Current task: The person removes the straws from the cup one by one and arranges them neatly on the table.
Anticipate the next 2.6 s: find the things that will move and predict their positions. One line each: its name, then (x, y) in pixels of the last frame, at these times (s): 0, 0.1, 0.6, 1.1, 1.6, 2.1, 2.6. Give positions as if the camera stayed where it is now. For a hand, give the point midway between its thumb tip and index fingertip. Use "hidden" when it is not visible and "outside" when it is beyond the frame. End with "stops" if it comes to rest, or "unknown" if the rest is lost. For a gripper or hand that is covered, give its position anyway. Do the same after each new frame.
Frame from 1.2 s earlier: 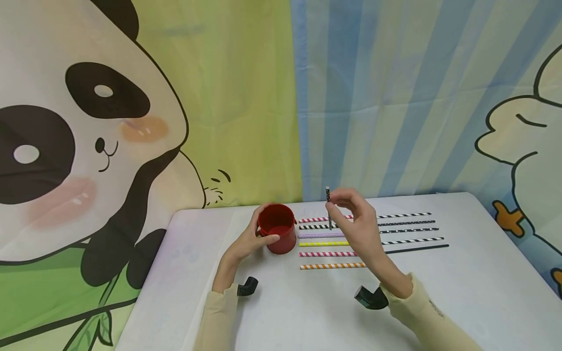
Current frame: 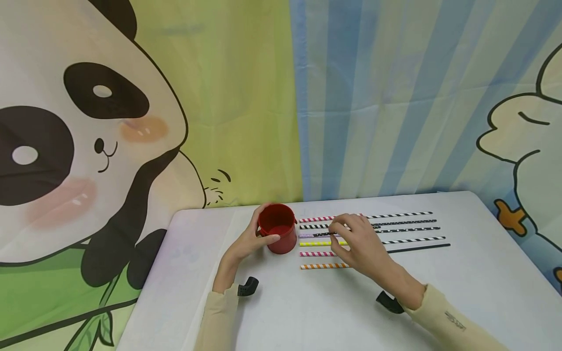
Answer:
black patterned paper straw: (347, 232) (349, 233) (366, 238) (396, 244) (414, 252) (419, 260) (419, 260)
right hand: (330, 237) (333, 239) (350, 247) (376, 249) (395, 258) (398, 263) (398, 264)

